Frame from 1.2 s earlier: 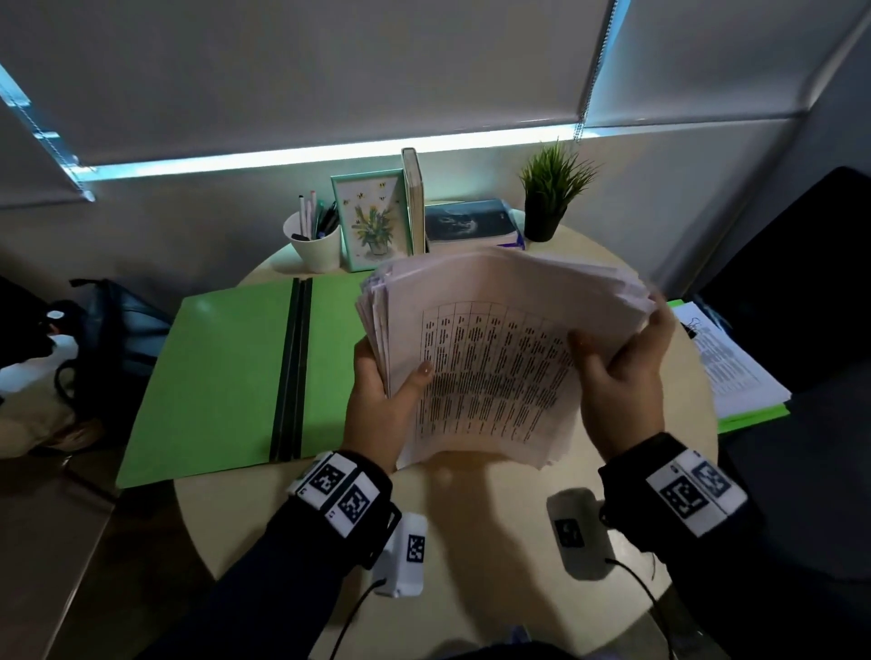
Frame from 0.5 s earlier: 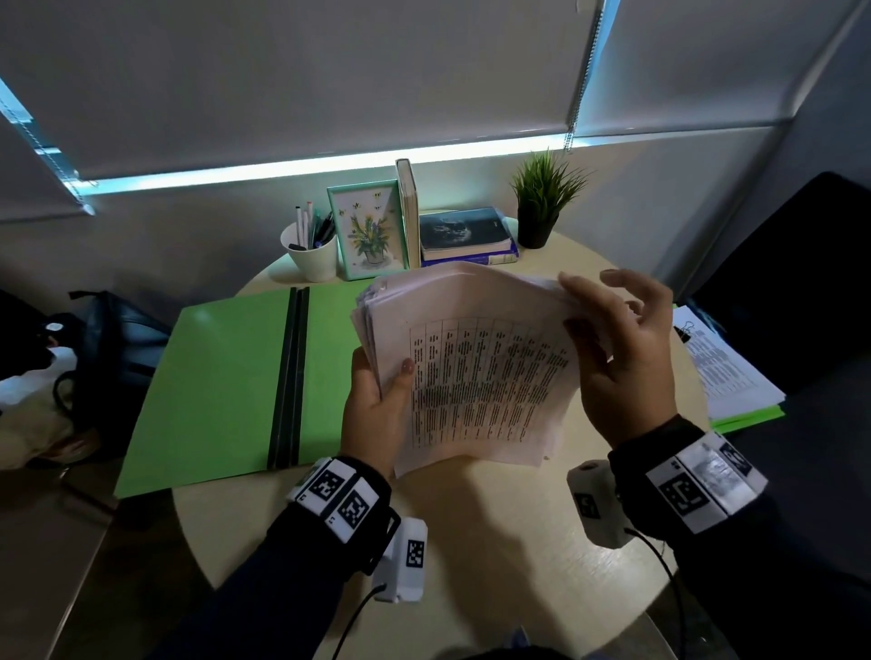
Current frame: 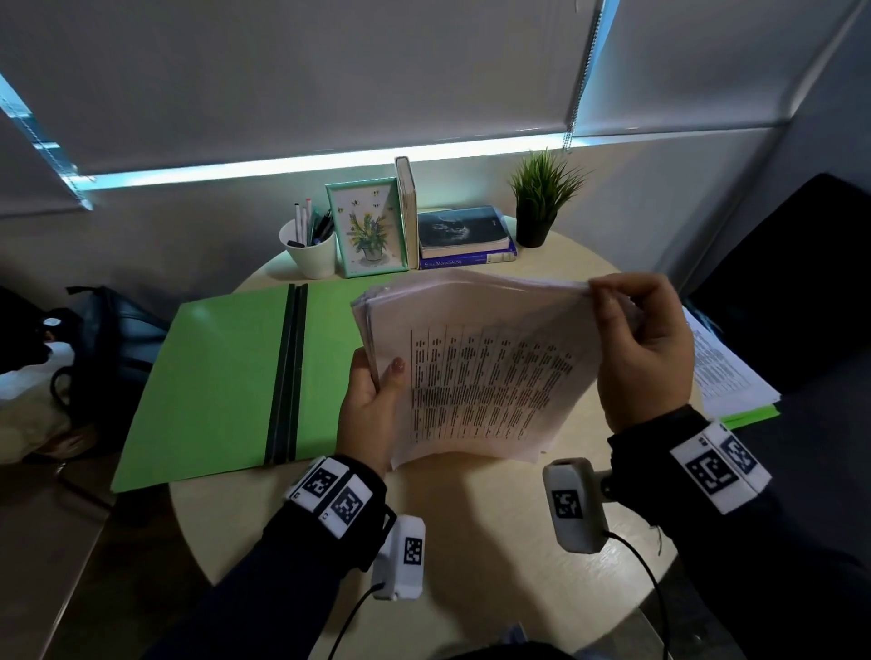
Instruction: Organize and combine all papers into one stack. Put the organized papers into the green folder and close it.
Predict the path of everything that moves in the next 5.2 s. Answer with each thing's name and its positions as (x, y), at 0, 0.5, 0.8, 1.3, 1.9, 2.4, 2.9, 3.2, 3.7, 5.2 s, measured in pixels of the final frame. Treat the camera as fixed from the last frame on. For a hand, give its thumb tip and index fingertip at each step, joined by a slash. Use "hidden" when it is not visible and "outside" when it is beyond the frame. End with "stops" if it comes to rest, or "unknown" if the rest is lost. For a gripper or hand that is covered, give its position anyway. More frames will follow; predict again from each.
stack of printed white papers: (479, 373) (481, 366) (478, 377) (468, 428) (489, 433) (498, 418) (508, 430) (499, 427) (491, 426) hidden
green folder with black spine: (275, 377) (275, 377) (275, 377) (275, 377) (289, 361) (315, 391) (409, 440) (410, 440) (405, 451) (520, 431)
left hand: (399, 358)/(400, 347) (420, 366)/(414, 355) (400, 359)/(395, 346) (394, 399)/(378, 391) (309, 404)/(298, 383) (337, 452)/(339, 420) (408, 526)/(430, 488) (414, 511)/(429, 490) (267, 501)/(241, 532) (514, 521)/(501, 461)
right hand: (601, 290)/(599, 287) (575, 301)/(570, 273) (569, 312)/(609, 268) (535, 448)/(534, 411) (548, 456)/(544, 430) (539, 433)/(547, 418) (566, 449)/(563, 428) (554, 436)/(558, 421) (564, 435)/(578, 426) (591, 473)/(577, 439)

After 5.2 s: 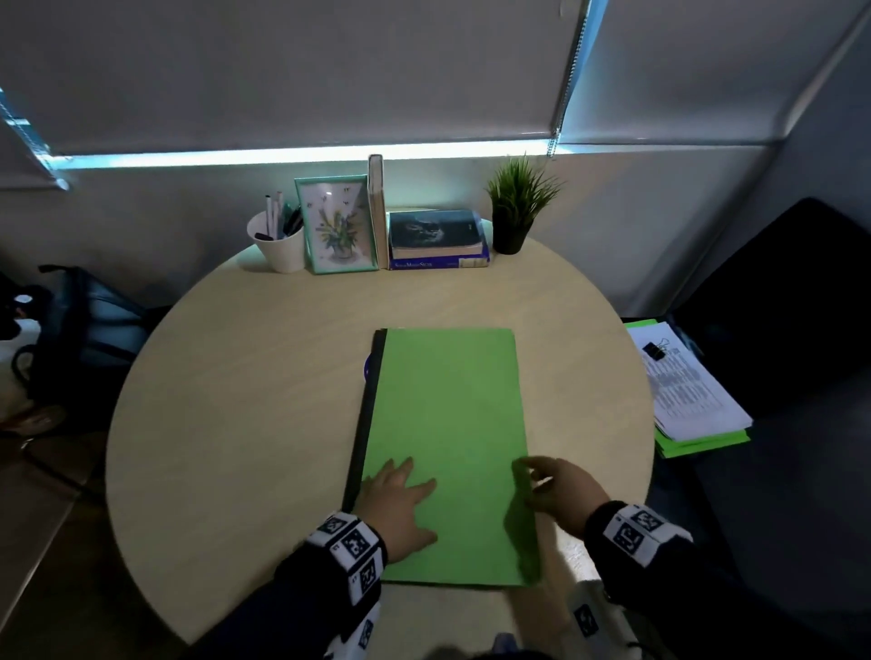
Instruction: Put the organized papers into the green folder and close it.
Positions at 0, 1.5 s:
green folder with black spine: (445, 446) (306, 338)
left hand: (438, 536)/(438, 473) (284, 438)/(292, 375)
right hand: (524, 493)/(518, 456) (365, 396)/(368, 364)

